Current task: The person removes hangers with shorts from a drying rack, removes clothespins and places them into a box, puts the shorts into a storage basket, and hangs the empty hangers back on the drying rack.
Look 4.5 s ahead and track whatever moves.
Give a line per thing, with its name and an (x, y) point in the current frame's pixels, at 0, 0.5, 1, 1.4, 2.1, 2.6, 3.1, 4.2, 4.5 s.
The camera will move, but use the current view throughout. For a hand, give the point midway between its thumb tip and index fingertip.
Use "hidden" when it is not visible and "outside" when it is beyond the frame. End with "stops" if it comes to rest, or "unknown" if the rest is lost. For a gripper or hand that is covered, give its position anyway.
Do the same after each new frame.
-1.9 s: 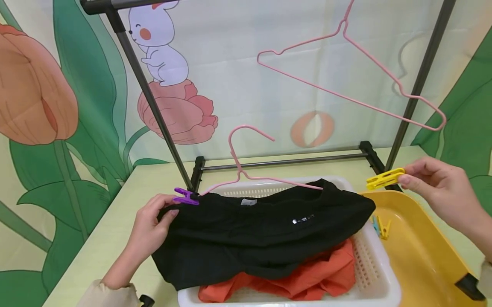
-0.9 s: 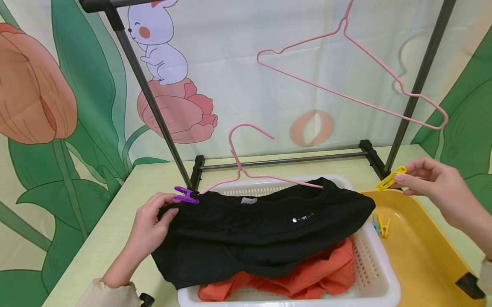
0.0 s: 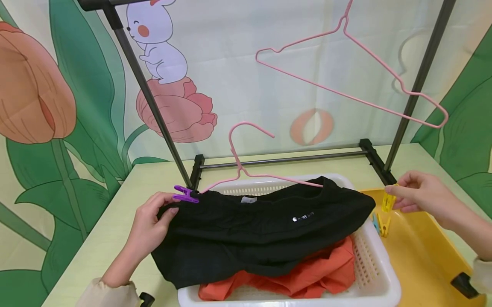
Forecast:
yellow clothespin: (388, 201) (386, 215) (389, 228) (389, 237) (390, 254) (391, 257) (392, 259) stops
right hand: (369, 186) (364, 195) (361, 208) (359, 217) (359, 230) (361, 233) (364, 233) (362, 210) (362, 202)

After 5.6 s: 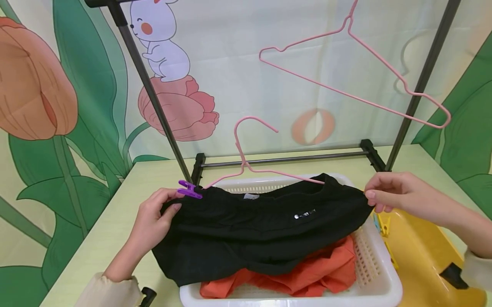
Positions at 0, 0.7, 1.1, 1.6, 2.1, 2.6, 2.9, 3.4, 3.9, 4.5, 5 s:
pink wire hanger: (244, 163) (245, 163) (245, 163) (245, 162) (245, 161) (247, 157) (246, 149) (244, 135) (244, 138) (246, 145) (248, 153)
purple clothespin: (190, 190) (190, 190) (190, 190) (190, 190) (190, 188) (193, 184) (195, 180) stops
left hand: (183, 195) (183, 195) (183, 195) (183, 195) (184, 194) (185, 191) (187, 188) stops
right hand: (349, 192) (325, 194) (308, 193) (287, 190) (262, 185) (242, 179) (234, 174) (216, 167) (197, 165) (190, 172) (190, 176)

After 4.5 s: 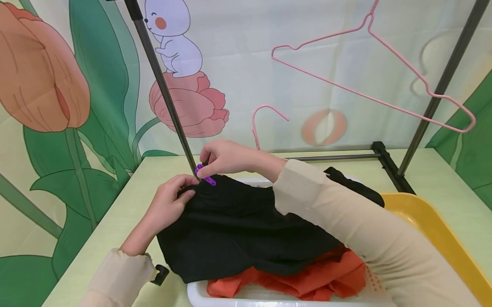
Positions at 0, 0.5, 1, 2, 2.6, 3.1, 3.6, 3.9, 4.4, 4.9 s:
pink wire hanger: (257, 143) (259, 152) (259, 152) hidden (255, 139) (253, 129) (255, 143) (257, 152) stops
purple clothespin: (205, 176) (206, 176) (206, 176) (206, 168) (214, 162) (229, 167) (252, 173) (268, 178) (291, 182) (318, 183)
right hand: (201, 169) (201, 173) (200, 172) (200, 157) (207, 156) (220, 160) (241, 167) (255, 169) (276, 172) (300, 173)

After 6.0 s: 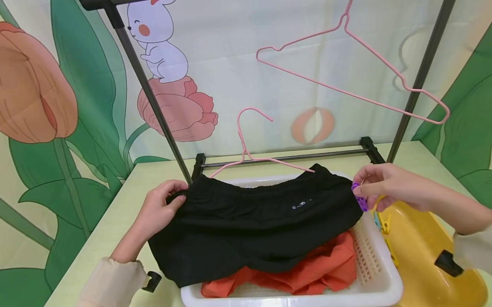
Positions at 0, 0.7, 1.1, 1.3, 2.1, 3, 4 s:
purple clothespin: (360, 197) (384, 214) (394, 220) (396, 226) (402, 242) stops
right hand: (337, 187) (358, 200) (365, 207) (367, 212) (370, 225) (370, 227) (355, 187)

